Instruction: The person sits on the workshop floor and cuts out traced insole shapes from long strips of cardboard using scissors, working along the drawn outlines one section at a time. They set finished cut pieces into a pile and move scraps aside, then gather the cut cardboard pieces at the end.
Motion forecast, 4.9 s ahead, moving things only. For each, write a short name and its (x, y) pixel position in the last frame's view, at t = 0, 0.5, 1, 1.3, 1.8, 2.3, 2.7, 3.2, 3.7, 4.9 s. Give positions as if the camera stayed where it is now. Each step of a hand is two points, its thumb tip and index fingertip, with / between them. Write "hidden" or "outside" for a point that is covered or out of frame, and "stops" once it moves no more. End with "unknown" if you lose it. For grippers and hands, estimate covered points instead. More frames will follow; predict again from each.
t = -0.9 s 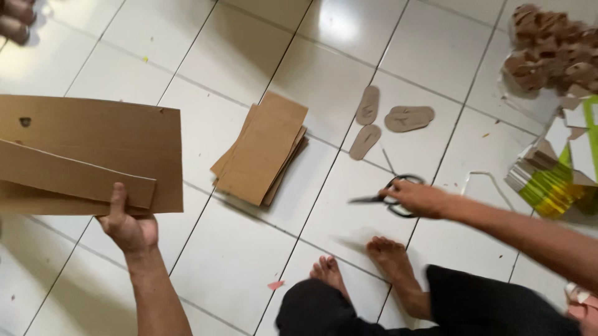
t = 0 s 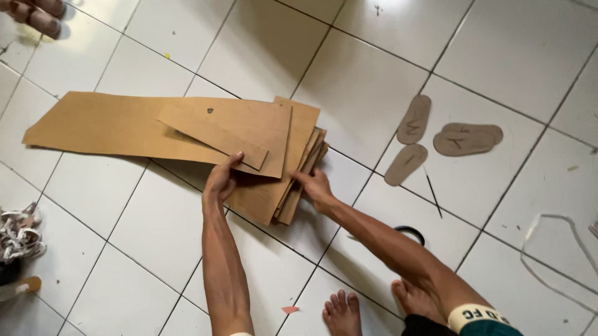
long cardboard sheet with narrow offcut: (159, 131) (187, 153) (194, 155) (183, 166) (181, 171) (176, 167) stops
stack of cardboard rectangles: (280, 168) (489, 157) (531, 195) (518, 197) stops
insole template marked 3: (414, 119) (414, 119) (414, 119) (414, 119) (414, 119) (414, 119) (417, 120) (384, 160) (366, 165) (344, 174)
insole template marked 1: (406, 164) (406, 164) (406, 164) (406, 164) (406, 164) (420, 114) (426, 119) (402, 170) (373, 171) (345, 176)
overlapping pair of insole templates: (467, 139) (467, 139) (467, 139) (467, 139) (467, 139) (467, 139) (467, 139) (467, 139) (458, 138) (345, 175)
thin pen refill: (434, 193) (434, 193) (434, 193) (434, 193) (434, 193) (434, 193) (434, 193) (434, 193) (434, 193) (408, 180)
left hand: (241, 150)/(246, 153) (233, 193)/(234, 184) (253, 195)/(252, 182) (251, 213)/(254, 209) (259, 222)/(258, 220) (265, 227)/(250, 233) (340, 192)/(330, 184) (387, 174)/(384, 162) (358, 160)/(366, 162) (343, 177)/(340, 168)
right hand: (285, 171)/(289, 176) (501, 184)/(493, 182) (538, 207)/(575, 206) (523, 209)/(573, 215) (399, 159)/(429, 137) (412, 117)/(407, 109) (412, 120)/(413, 101) (388, 163)/(384, 154) (451, 140)/(464, 125) (404, 178)/(405, 164)

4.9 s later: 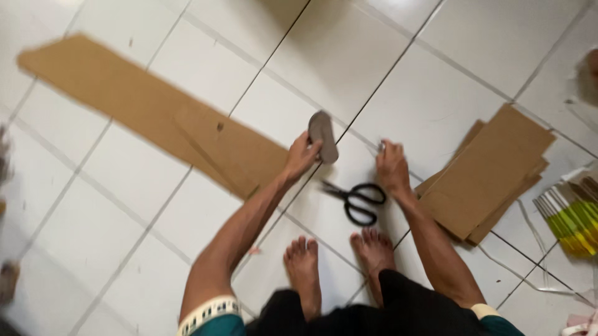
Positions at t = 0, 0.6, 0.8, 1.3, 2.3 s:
long cardboard sheet with narrow offcut: (159, 114) (159, 114) (159, 114) (140, 124) outside
insole template marked 3: (322, 136) (331, 159) (309, 158) (252, 139) hidden
insole template marked 1: (322, 136) (335, 157) (315, 155) (269, 140) hidden
overlapping pair of insole templates: (322, 136) (327, 162) (303, 161) (230, 138) hidden
left hand: (322, 140)/(320, 132) (256, 257)/(252, 249) (237, 203)/(215, 198) (180, 160)/(172, 156) unknown
right hand: (379, 147)/(382, 134) (331, 156)/(327, 156) (305, 152)/(307, 153) (236, 138)/(244, 137) unknown

